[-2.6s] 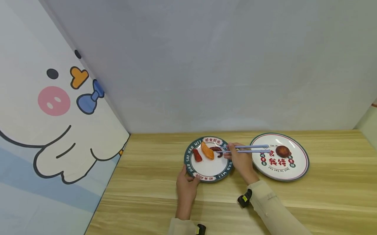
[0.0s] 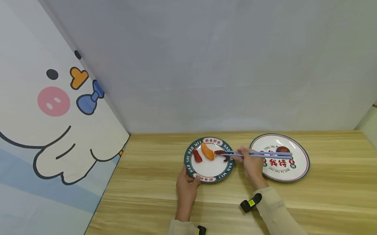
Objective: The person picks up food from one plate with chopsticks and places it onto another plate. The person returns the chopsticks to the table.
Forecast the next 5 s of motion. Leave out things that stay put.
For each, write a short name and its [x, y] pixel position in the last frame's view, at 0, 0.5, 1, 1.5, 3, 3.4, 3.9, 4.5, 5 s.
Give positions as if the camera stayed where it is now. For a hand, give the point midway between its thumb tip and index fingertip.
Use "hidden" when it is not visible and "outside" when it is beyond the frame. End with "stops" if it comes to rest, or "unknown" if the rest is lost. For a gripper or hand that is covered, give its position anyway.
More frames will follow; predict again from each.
light blue chopsticks: [256, 154] [257, 155] [259, 156] [262, 156] [272, 156] [277, 157] [286, 157] [296, 159] [305, 160]
dark red octopus tentacle: [222, 152] [223, 152] [223, 151] [224, 150] [233, 147] [238, 145] [247, 143] [255, 142] [263, 142]
right hand: [235, 145] [237, 145] [239, 145] [240, 144] [251, 143] [255, 143] [265, 142] [273, 143] [282, 143]

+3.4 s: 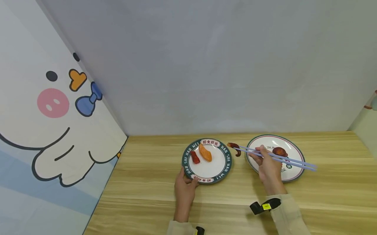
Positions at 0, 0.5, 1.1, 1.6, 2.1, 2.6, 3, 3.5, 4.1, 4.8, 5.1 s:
light blue chopsticks: [273, 157] [282, 157] [293, 160] [301, 161] [307, 162] [309, 164] [311, 165] [307, 164] [306, 163] [306, 164] [311, 165]
dark red octopus tentacle: [235, 146] [244, 144] [252, 143] [260, 143] [265, 143] [267, 145] [268, 146] [266, 149] stops
right hand: [252, 144] [262, 143] [270, 144] [278, 144] [283, 145] stops

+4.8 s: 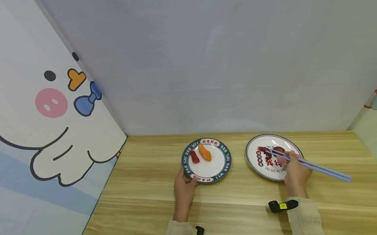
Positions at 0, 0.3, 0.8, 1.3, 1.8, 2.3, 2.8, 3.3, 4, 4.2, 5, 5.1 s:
light blue chopsticks: [306, 164] [310, 165] [300, 165] [285, 166] [265, 164] [253, 164] [248, 164] [243, 164] [241, 163] [239, 163] stops
right hand: [281, 148] [283, 147] [273, 145] [259, 147] [240, 148] [231, 150] [226, 151] [222, 151] [220, 152] stops

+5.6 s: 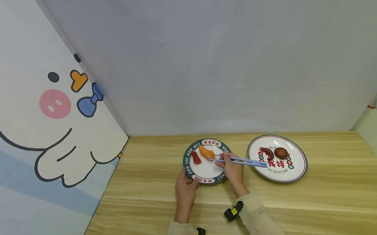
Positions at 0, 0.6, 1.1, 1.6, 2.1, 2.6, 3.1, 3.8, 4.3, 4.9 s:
light blue chopsticks: [237, 161] [239, 162] [239, 161] [238, 160] [240, 162] [242, 163] [244, 163] [245, 164] [248, 164] [251, 164]
orange salmon slice: [207, 153] [206, 153] [207, 154] [206, 154] [207, 154] [208, 154] [210, 155] [211, 156] [212, 155] [215, 154]
right hand: [218, 151] [221, 152] [219, 151] [218, 151] [220, 151] [222, 152] [225, 151] [226, 152] [228, 153] [231, 152]

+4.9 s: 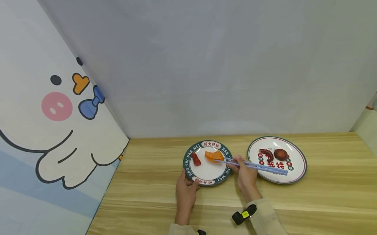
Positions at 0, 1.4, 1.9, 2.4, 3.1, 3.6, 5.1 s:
light blue chopsticks: [250, 166] [261, 165] [269, 165] [279, 167] [292, 170] [300, 173] [331, 192]
orange salmon slice: [214, 156] [222, 154] [230, 152] [239, 150] [250, 151] [258, 152] [284, 163]
right hand: [231, 154] [241, 152] [248, 152] [259, 150] [270, 153] [277, 155] [305, 169]

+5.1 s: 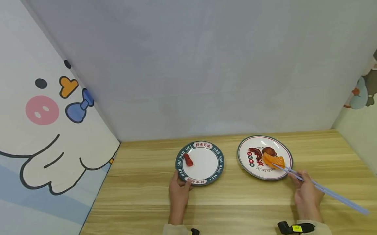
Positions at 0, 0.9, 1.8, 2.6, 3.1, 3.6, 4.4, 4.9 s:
light blue chopsticks: [318, 187] [319, 188] [321, 190] [323, 188] [323, 186] [318, 184] [303, 180] [289, 179]
right hand: [294, 166] [293, 167] [293, 167] [295, 164] [293, 162] [290, 161] [276, 160] [263, 159]

